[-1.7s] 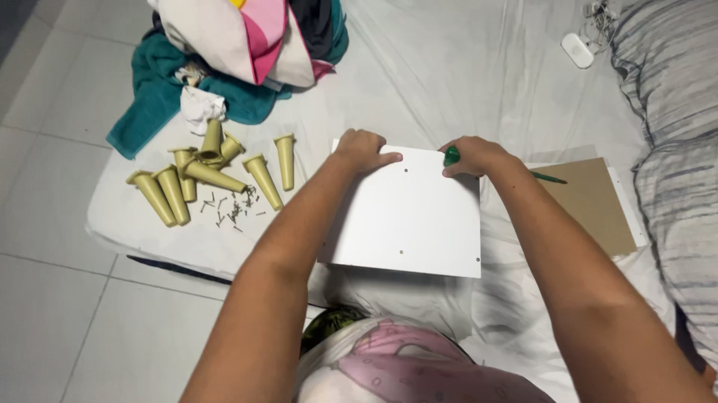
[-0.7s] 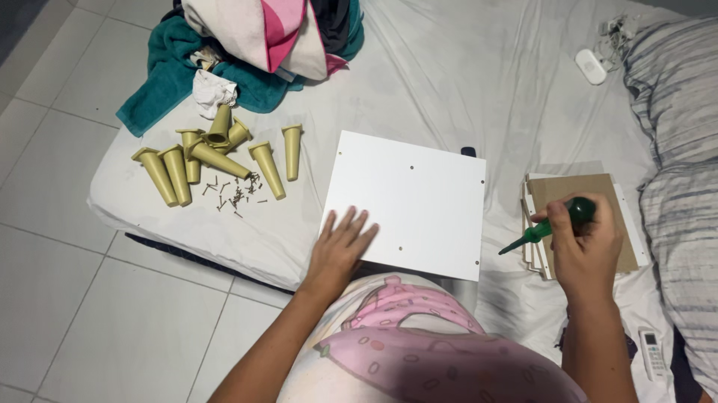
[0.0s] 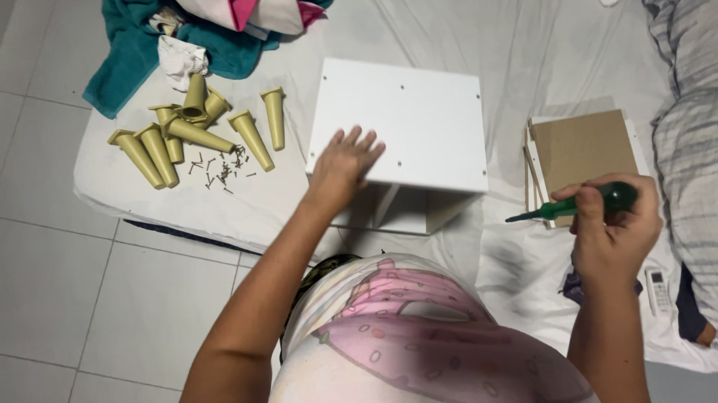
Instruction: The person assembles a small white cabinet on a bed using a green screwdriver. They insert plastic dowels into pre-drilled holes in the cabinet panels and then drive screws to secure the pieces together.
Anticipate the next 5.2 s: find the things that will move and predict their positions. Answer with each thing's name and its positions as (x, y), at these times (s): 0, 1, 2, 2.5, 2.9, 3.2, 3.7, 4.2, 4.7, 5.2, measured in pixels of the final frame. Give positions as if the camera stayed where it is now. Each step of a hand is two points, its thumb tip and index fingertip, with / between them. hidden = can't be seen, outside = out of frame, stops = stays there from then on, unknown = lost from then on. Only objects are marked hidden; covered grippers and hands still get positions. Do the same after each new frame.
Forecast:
small white cabinet: (401, 143) (399, 85) (394, 76) (380, 118) (408, 164) (410, 172) (409, 181) stops
green screwdriver: (570, 206) (567, 304) (508, 231) (580, 199) (604, 154) (576, 135) (566, 129) (562, 129) (553, 111) (526, 123)
left hand: (362, 181)/(382, 144) outside/(388, 2) (392, 1)/outside (369, 37)/(379, 28) (384, 210)/(396, 193) (387, 230)/(399, 208) (447, 185)/(451, 174) (474, 165)/(497, 138) (540, 123)/(545, 81) (541, 134)/(537, 118)
right hand: (585, 184)/(595, 192) (561, 297)/(576, 298) (500, 244)/(514, 242) (584, 213)/(606, 205) (644, 161)/(657, 151) (604, 118)/(612, 116) (594, 105)/(600, 106) (577, 106)/(590, 105) (550, 95)/(565, 88) (565, 53)/(561, 102)

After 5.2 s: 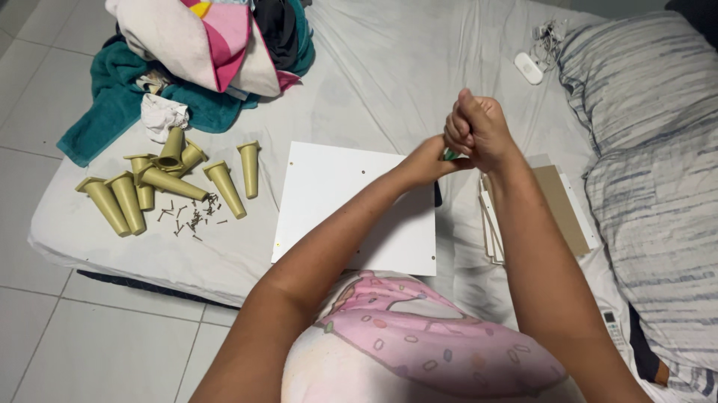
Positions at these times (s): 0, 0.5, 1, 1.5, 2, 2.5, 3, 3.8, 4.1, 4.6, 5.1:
green screwdriver: (452, 152) (473, 144) (476, 139) (468, 149) (462, 137) (470, 131) (465, 133) (473, 142) (470, 131) (475, 132) (475, 125)
left hand: (469, 164)/(465, 152) (482, 160)/(468, 142) (474, 153)/(467, 131) (481, 146)/(486, 129) (480, 142)/(472, 110) (481, 137)/(455, 126) (487, 139)/(468, 112) (436, 175)/(436, 170) (438, 175)/(434, 170) (445, 176)/(442, 160) (441, 170)/(441, 164)
right hand: (467, 92)/(472, 130) (468, 136)/(483, 127) (464, 159)/(466, 122) (487, 146)/(481, 132) (468, 124)/(478, 112) (470, 114)/(493, 109) (464, 133)/(493, 93) (472, 122)/(490, 104) (481, 119)/(510, 87) (473, 103)/(499, 88) (486, 113)/(503, 82)

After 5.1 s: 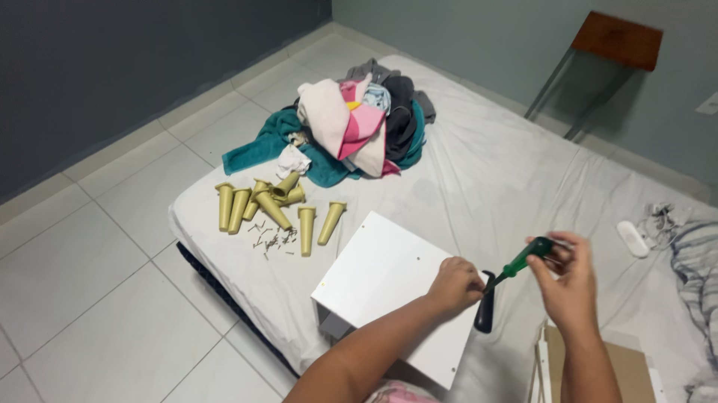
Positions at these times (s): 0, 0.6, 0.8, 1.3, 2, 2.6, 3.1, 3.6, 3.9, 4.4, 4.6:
green screwdriver: (517, 265) (526, 266) (525, 262) (573, 265) (527, 306) (438, 254) (437, 250) (435, 248) (440, 237) stops
small metal screw: (484, 293) (490, 288) (489, 289) (491, 279) (272, 268) hidden hidden hidden hidden hidden hidden
left hand: (479, 297)/(481, 291) (491, 295)/(483, 289) (491, 299)/(485, 287) (495, 287)/(489, 279) (271, 256)/(269, 256) (384, 260)/(399, 250) (388, 275)/(412, 259) (441, 265)/(441, 223) (451, 248)/(450, 211) (457, 241)/(447, 226) (458, 246)/(446, 221)
right hand: (530, 258)/(554, 236) (522, 248)/(559, 233) (534, 256)/(564, 238) (592, 269)/(622, 251) (547, 309)/(554, 307) (452, 250)/(475, 244) (444, 242)/(463, 231) (435, 234)/(461, 228) (441, 232)/(455, 219) (442, 215)/(456, 209) (442, 224)/(447, 212)

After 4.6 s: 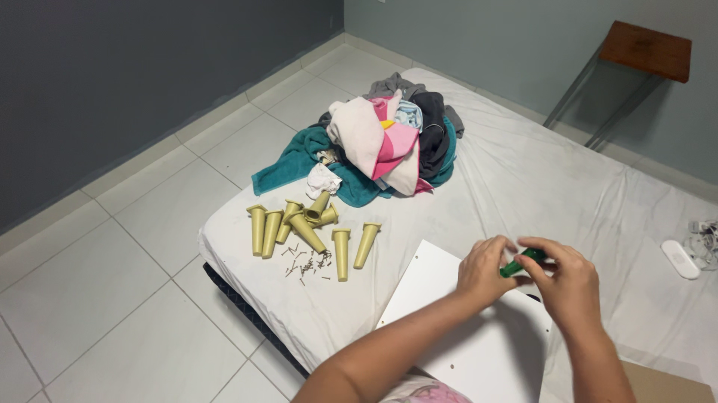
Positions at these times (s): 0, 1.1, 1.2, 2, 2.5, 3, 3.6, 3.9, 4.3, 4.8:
left hand: (526, 279)/(511, 251) (522, 277)/(511, 261) (527, 270)/(508, 256) (521, 272)/(504, 250) (521, 274)/(508, 257) (520, 266)/(512, 252) (484, 305)/(487, 278) (481, 292)/(481, 286) (487, 292)/(481, 285) (489, 290)/(481, 283)
right hand: (518, 257)/(521, 244) (507, 264)/(518, 232) (507, 253)/(526, 235) (517, 244)/(534, 237) (512, 255)/(524, 235) (519, 249)/(520, 225) (547, 253)/(550, 235) (520, 262)/(538, 243) (522, 250)/(536, 231) (514, 251)/(529, 231)

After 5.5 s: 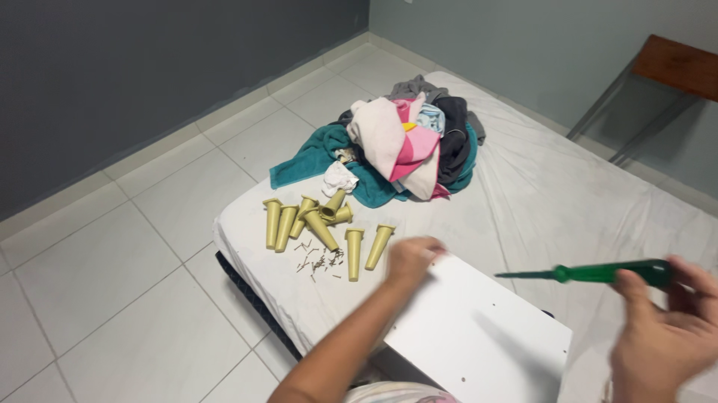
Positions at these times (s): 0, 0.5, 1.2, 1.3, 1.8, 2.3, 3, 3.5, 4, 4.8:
green screwdriver: (583, 273) (558, 293) (467, 258) (465, 257) (458, 252) (445, 239) (450, 226) (449, 226) (455, 222) (447, 225)
small metal screw: (438, 253) (311, 268) hidden hidden hidden hidden hidden hidden hidden hidden
left hand: (443, 255)/(439, 251) (309, 262)/(312, 264) (417, 271)/(436, 259) (416, 270)/(435, 258) (412, 273)/(434, 258) (448, 257)/(445, 225) (457, 230)/(453, 226) (461, 235)/(444, 217) (452, 216)/(442, 219) (458, 231)/(444, 223)
right hand: (619, 274)/(666, 267) (594, 304)/(591, 300) (483, 259)/(499, 243) (480, 258)/(495, 240) (466, 249)/(476, 230) (450, 234)/(449, 214) (446, 191)/(440, 203) (439, 213)/(448, 210) (439, 219)/(453, 198) (444, 211)/(452, 197)

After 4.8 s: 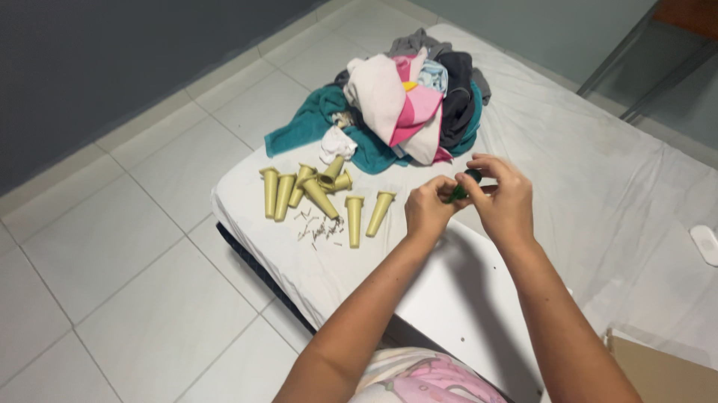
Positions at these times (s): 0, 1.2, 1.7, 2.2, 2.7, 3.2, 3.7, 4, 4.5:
green screwdriver: (459, 193) hidden (490, 185) (475, 198) (482, 186) (483, 190) (481, 207) (517, 215) (599, 265)

